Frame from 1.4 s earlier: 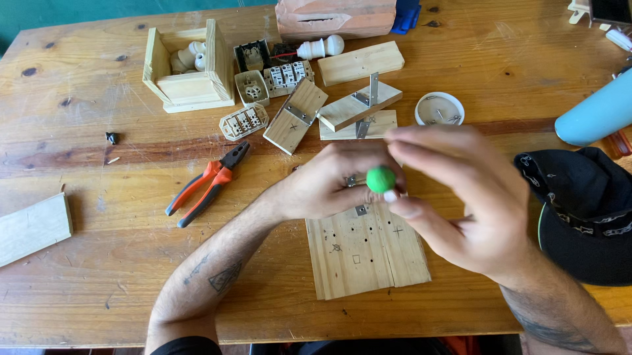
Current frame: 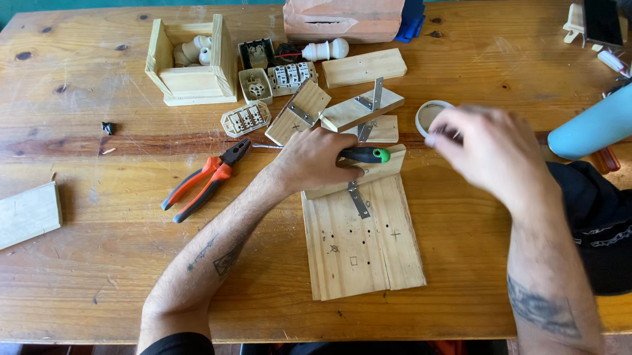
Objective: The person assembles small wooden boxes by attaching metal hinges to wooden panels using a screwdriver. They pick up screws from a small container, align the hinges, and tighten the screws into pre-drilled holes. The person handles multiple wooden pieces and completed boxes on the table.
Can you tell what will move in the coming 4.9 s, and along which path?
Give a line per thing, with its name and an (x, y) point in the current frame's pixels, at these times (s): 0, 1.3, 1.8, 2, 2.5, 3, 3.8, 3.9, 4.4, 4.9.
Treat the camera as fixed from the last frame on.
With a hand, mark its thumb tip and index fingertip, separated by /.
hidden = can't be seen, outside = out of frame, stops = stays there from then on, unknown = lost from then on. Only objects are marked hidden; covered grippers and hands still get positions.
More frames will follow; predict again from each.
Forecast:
green and black screwdriver: (351, 154) (180, 41) (168, 38) (162, 36) (187, 45) (266, 64) (350, 191) (357, 195) (350, 125) (341, 112)
square wooden board with holes: (361, 239) (388, 237) (539, 34) (512, 46) (473, 77) (457, 112) (450, 110) stops
wooden plank marked with a circle: (357, 171) (255, 44) (249, 39) (247, 35) (264, 33) (321, 72) (350, 218) (356, 223) stops
metal L-bracket: (357, 197) (293, 49) (289, 45) (287, 42) (300, 52) (337, 107) (350, 233) (357, 236) (355, 229) (359, 217)
round white lid holding screws: (433, 118) (433, 118) (433, 118) (433, 118) (433, 118) (433, 118) (431, 165) stops
left hand: (359, 174)/(355, 155) (225, 28)/(222, 62) (216, 26)/(215, 60) (213, 22)/(212, 62) (234, 36)/(232, 64) (298, 73)/(280, 93) (365, 205)/(350, 198) (371, 206)/(353, 200) (372, 136)/(354, 139) (364, 124)/(339, 141)
right hand: (426, 145)/(429, 137) (421, 213)/(423, 201) (582, 1)/outside (558, 13)/outside (503, 32)/(512, 47) (454, 73)/(465, 69) (407, 189)/(404, 184) (399, 204)/(398, 200) (373, 243)/(362, 230) (375, 244)/(377, 215)

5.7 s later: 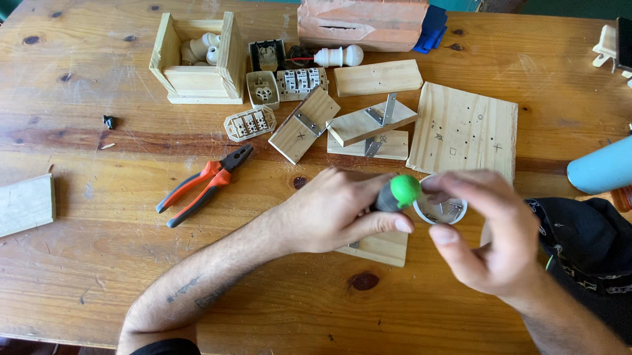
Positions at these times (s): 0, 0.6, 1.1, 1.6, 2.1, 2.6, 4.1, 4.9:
green and black screwdriver: (391, 196) (404, 198) (402, 201) (398, 206) (393, 195) (385, 192) (383, 195) (389, 199)
wooden plank marked with a circle: (367, 247) (364, 239) (363, 236) (362, 237) (362, 236) (358, 229) (362, 233) (362, 233)
metal L-bracket: (354, 244) (353, 233) (352, 231) (350, 230) (352, 229) (352, 223) (359, 228) (359, 228)
left hand: (403, 226)/(391, 202) (400, 224)/(392, 211) (394, 221)/(394, 210) (390, 225)/(392, 215) (396, 229)/(380, 217) (376, 213)/(384, 204) (378, 211)/(381, 196) (382, 217)/(388, 194)
right hand: (427, 230)/(432, 193) (393, 212)/(429, 181) (395, 217)/(430, 190) (391, 222)/(422, 195) (383, 206)/(410, 182) (384, 203)/(398, 175) (396, 202)/(398, 180) (393, 207)/(401, 183)

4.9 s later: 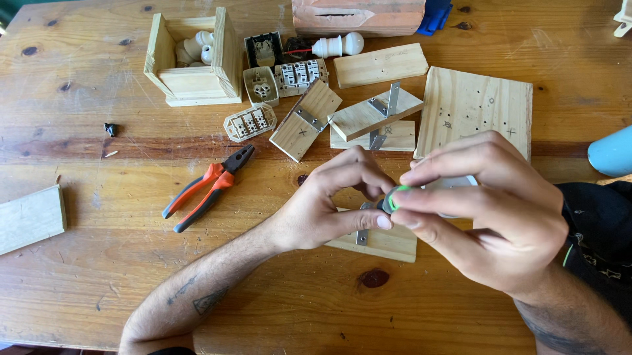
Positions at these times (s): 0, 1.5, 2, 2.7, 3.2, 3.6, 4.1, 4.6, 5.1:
green and black screwdriver: (392, 202) (386, 207) (362, 173) (347, 183) (345, 182) (331, 127) (384, 223) (387, 215) (400, 209)
left hand: (386, 221)/(392, 195) (383, 225)/(384, 199) (364, 212)/(364, 186) (347, 196)/(349, 186) (349, 206)/(345, 190) (341, 147)/(330, 150) (388, 250)/(396, 226) (387, 245)/(395, 231) (390, 235)/(392, 220)
right hand: (396, 212)/(404, 187) (402, 216)/(387, 192) (406, 199)/(411, 174) (371, 222)/(364, 220) (403, 229)/(380, 219) (448, 175)/(435, 176) (402, 240)/(405, 183) (398, 231)/(396, 192) (399, 223)/(420, 186)

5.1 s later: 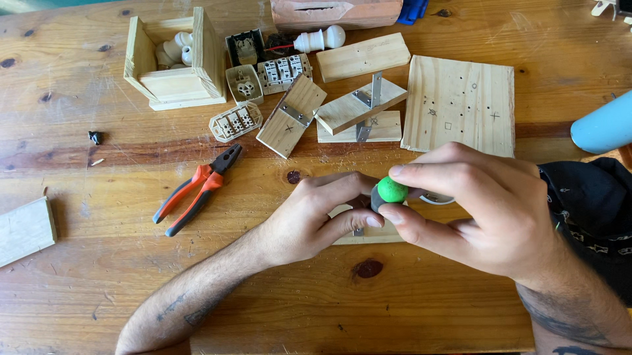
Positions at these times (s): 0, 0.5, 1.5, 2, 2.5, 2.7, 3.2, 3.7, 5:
green and black screwdriver: (385, 195) (388, 196) (383, 201) (387, 211) (378, 217) (384, 214) (380, 221) (379, 218) (339, 184)
wooden plank marked with a circle: (363, 231) (367, 233) (359, 224) (345, 230) stops
metal L-bracket: (357, 231) (359, 231) (361, 212) (360, 220) stops
left hand: (377, 222)/(379, 207) (376, 216)/(382, 209) (379, 230)/(378, 205) (375, 222)/(396, 208) (382, 237)/(389, 195) (374, 228)/(383, 205) (380, 243)/(385, 225) (379, 245)/(382, 214) (342, 226)/(341, 197)
right hand: (384, 208)/(402, 171) (384, 209)/(408, 174) (379, 220)/(401, 189) (387, 225)/(398, 200) (378, 244)/(388, 212) (390, 222)/(387, 199) (387, 242)/(378, 217) (383, 242)/(382, 220) (384, 220)/(394, 202)

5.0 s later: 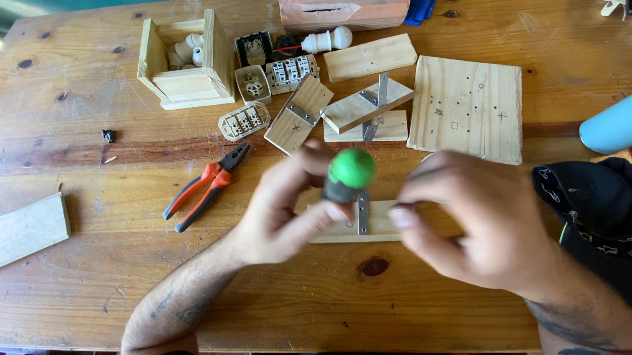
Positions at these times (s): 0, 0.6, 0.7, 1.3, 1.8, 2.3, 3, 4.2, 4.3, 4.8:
green and black screwdriver: (346, 179) (322, 122) (322, 121) (342, 182) (297, 161) (267, 145) (257, 142) (196, 113) (232, 136) (357, 192)
wooden plank marked with a circle: (361, 222) (361, 222) (361, 222) (361, 222) (361, 222) (363, 233) (475, 133) stops
metal L-bracket: (363, 215) (363, 215) (363, 215) (361, 214) (291, 188) (253, 182) (258, 158) hidden hidden (247, 159)
X-marked wooden plank with bracket: (298, 114) (298, 114) (298, 114) (298, 114) (298, 114) (298, 114) (298, 114) (305, 208) (326, 237) (342, 253)
left hand: (349, 220)/(348, 192) (316, 151)/(320, 140) (316, 149)/(321, 139) (358, 200)/(364, 180) (302, 161)/(296, 167) (245, 141)/(251, 149) (247, 145)/(250, 141) (214, 138)/(187, 136) (250, 157)/(217, 151) (361, 226)/(360, 198)
right hand: (390, 214)/(399, 198) (374, 227)/(377, 230) (379, 225)/(377, 230) (445, 159)/(444, 162) (402, 198)/(406, 176) (381, 242)/(367, 200) (454, 133)/(454, 97) (355, 202)/(348, 197) (367, 237)/(357, 228) (396, 246)/(398, 235)

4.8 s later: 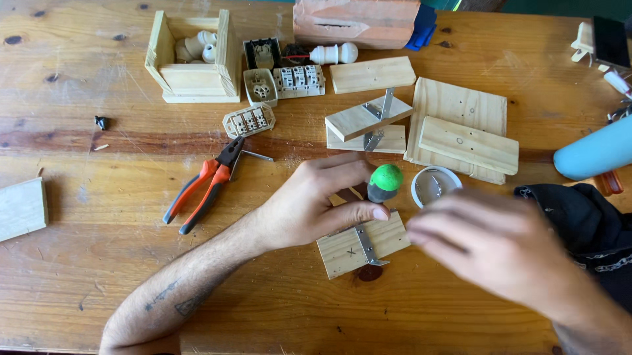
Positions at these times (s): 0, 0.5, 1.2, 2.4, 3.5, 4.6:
green and black screwdriver: (381, 187) (403, 208) (421, 218) (418, 232) (414, 199) (422, 222)
X-marked wooden plank with bracket: (363, 245) (370, 238) (377, 243) (373, 255) (382, 246) (381, 253)
left hand: (384, 218)/(382, 194) (391, 225)/(400, 214) (405, 231)/(423, 213) (406, 249)/(405, 229) (407, 228)/(396, 204) (402, 237)/(416, 222)
right hand: (407, 244)/(410, 233) (401, 222)/(416, 182) (408, 240)/(448, 199) (429, 253)/(435, 216) (418, 211)/(433, 185) (438, 236)/(435, 205)

